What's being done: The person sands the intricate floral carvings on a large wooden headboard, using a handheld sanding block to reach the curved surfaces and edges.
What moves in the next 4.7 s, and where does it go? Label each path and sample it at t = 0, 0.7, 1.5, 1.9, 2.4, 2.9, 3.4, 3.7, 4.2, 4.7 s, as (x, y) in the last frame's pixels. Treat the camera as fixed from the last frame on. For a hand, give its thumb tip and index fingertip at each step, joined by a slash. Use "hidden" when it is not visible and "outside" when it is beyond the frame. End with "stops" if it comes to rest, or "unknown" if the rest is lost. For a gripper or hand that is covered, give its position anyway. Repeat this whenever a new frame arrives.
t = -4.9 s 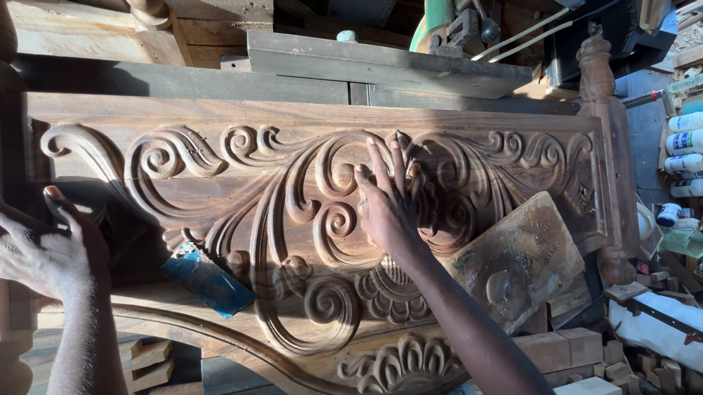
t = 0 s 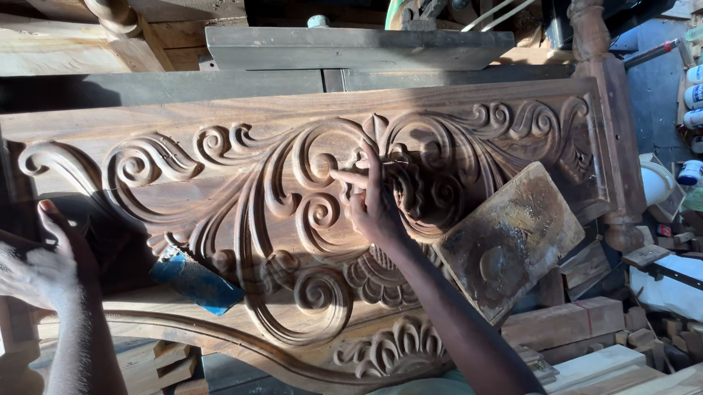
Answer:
right hand: (355, 191)/(369, 142) (354, 185)/(335, 156) (352, 181)/(327, 162) (348, 183)/(323, 166) (335, 186)/(316, 174) (331, 190)/(308, 168) (338, 189)/(315, 184) (332, 179)/(313, 166) (337, 191)/(340, 199) (355, 182)/(326, 167)

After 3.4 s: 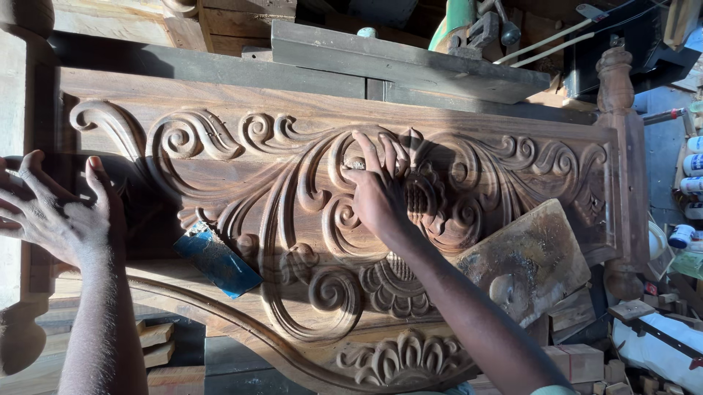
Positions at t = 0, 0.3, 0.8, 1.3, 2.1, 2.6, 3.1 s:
left hand: (89, 180)/(37, 166) (85, 175)/(29, 162) (84, 163)/(22, 156) (82, 165)/(19, 154) (86, 158)/(19, 151) (88, 160)/(25, 154) (84, 162)/(24, 157)
right hand: (365, 185)/(344, 177) (360, 174)/(345, 160) (363, 187)/(366, 195) (383, 180)/(359, 161) (365, 201)/(345, 169) (386, 185)/(362, 173) (370, 202)/(351, 171)

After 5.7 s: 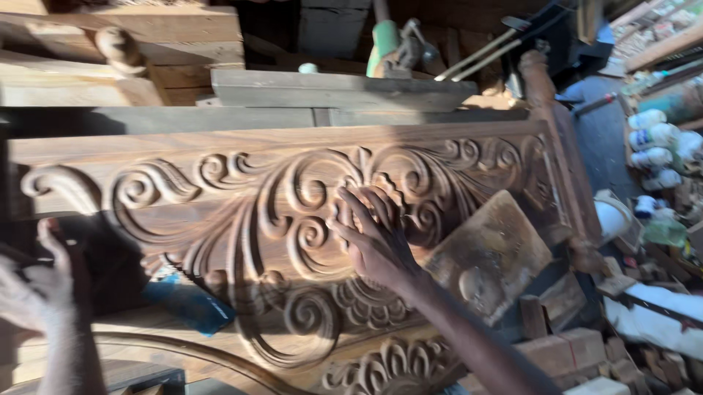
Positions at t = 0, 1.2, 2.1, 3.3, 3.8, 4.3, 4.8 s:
left hand: (68, 217)/(6, 217) (62, 231)/(5, 233) (65, 242)/(19, 236) (55, 230)/(6, 225) (50, 237)/outside (57, 233)/(6, 231) (54, 236)/(7, 235)
right hand: (360, 245)/(338, 223) (338, 193)/(319, 193) (328, 216)/(300, 192) (344, 204)/(315, 194) (331, 222)/(304, 201) (333, 210)/(311, 188) (336, 219)/(316, 212)

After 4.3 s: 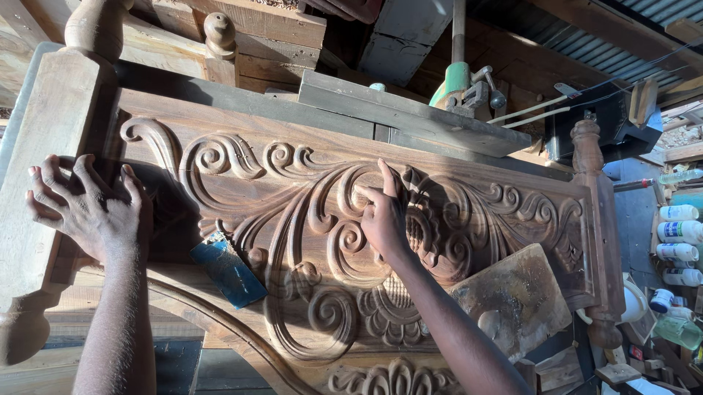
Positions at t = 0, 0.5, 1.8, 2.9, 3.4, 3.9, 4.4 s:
right hand: (371, 211)/(355, 185) (372, 220)/(355, 209) (367, 210)/(343, 192) (464, 345)/(493, 325) (466, 353)/(487, 341) (477, 356)/(494, 355) (398, 300)/(404, 284)

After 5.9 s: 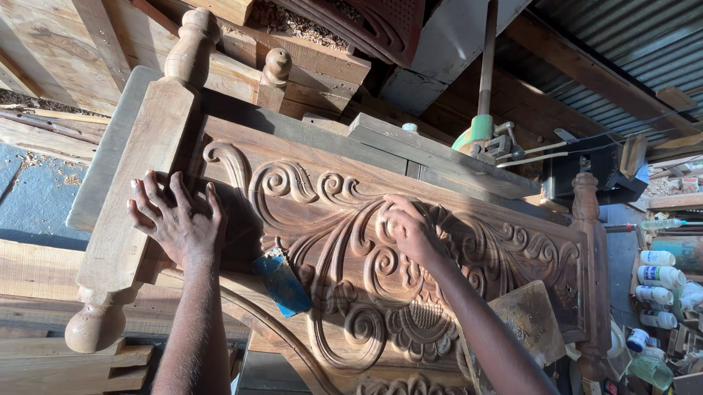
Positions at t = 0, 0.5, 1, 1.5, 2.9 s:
blue metal scraper blade: (281, 282) (281, 282) (281, 282) (281, 282) (293, 307)
right hand: (396, 226)/(384, 212) (390, 248)/(384, 213) (389, 244)/(401, 204) (333, 268)/(310, 254) (297, 321)/(323, 278)

